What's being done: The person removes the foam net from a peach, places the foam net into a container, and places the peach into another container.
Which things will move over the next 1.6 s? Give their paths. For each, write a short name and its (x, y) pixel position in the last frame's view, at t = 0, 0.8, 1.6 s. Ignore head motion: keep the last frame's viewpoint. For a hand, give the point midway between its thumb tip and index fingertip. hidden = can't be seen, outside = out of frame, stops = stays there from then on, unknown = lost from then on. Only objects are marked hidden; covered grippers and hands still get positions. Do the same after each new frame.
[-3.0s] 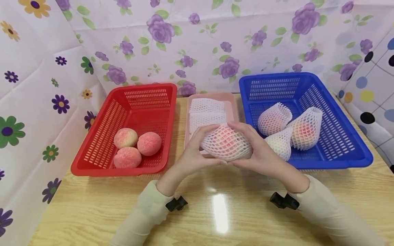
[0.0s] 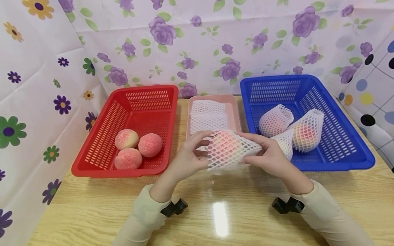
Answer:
pink peach: (224, 148) (210, 154) (180, 149)
white foam net: (231, 149) (220, 155) (202, 150)
right hand: (236, 148) (226, 154) (215, 144)

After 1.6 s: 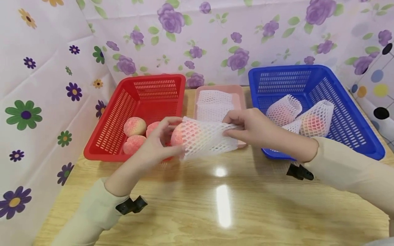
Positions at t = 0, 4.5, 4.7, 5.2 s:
pink peach: (187, 137) (153, 121) stops
white foam net: (209, 138) hidden (218, 120) (218, 120)
left hand: (183, 134) (151, 113) (150, 111) (157, 104)

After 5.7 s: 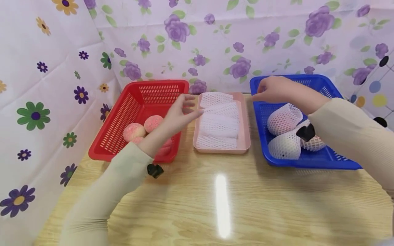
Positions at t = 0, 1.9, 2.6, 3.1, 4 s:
yellow peach with a pink blush: (313, 141) (313, 141) (312, 135) (311, 134) (316, 131)
white foam net: (313, 141) (313, 141) (312, 124) (311, 123) (319, 121)
left hand: (197, 105) (260, 143) (259, 139) stops
right hand: (252, 98) (318, 131) (302, 134) (297, 133) (306, 130)

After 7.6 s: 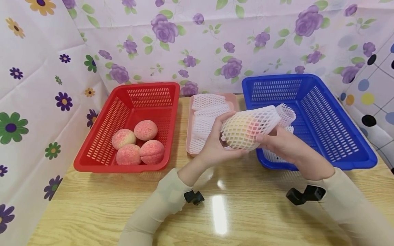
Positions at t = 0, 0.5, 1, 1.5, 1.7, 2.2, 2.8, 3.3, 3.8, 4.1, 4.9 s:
yellow peach with a pink blush: (241, 132) (235, 140) (234, 148) (230, 149) (232, 148) (240, 144) (241, 145) (241, 142) (238, 145) (235, 148) (222, 143)
white foam net: (249, 128) (243, 139) (238, 148) (233, 149) (235, 148) (243, 144) (244, 145) (245, 142) (245, 145) (243, 149) (232, 145)
left hand: (236, 131) (230, 140) (229, 146) (226, 146) (226, 145) (218, 140) (221, 144) (224, 144) (226, 147) (227, 149) (216, 144)
right hand: (247, 127) (255, 130) (235, 149) (227, 151) (229, 149) (238, 145) (238, 144) (239, 143) (237, 144) (234, 146) (240, 145)

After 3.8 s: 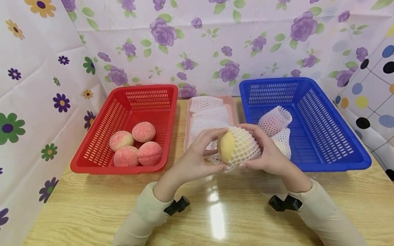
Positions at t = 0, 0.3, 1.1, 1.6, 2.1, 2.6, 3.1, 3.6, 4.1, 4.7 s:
yellow peach with a pink blush: (235, 146) (232, 149) (220, 144) (205, 143) (187, 128) (157, 105) (145, 91) (149, 98) (155, 109) (162, 114)
white foam net: (243, 146) (240, 149) (226, 144) (221, 143) (223, 131) (211, 109) (208, 109) (204, 112) (205, 116) (207, 117)
left hand: (224, 148) (225, 150) (214, 145) (203, 143) (184, 128) (155, 103) (145, 90) (149, 95) (156, 108) (162, 114)
right hand: (234, 145) (232, 147) (237, 146) (235, 138) (230, 117) (218, 99) (216, 102) (212, 110) (216, 116) (215, 118)

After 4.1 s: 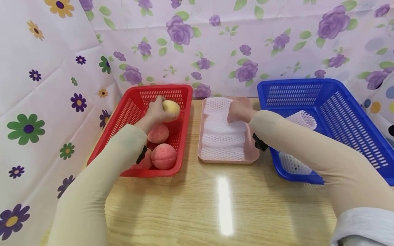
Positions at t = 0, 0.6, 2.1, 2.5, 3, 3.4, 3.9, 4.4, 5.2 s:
yellow peach with a pink blush: (169, 111) (175, 116) (175, 120) stops
white foam net: (223, 122) (226, 123) (238, 127) stops
left hand: (170, 109) (176, 114) (178, 100) (200, 99) (234, 114) (250, 130) (263, 149) (269, 154) (270, 154)
right hand: (231, 118) (230, 121) (225, 109) (236, 104) (263, 111) (282, 122) (295, 136) (306, 149) (290, 152)

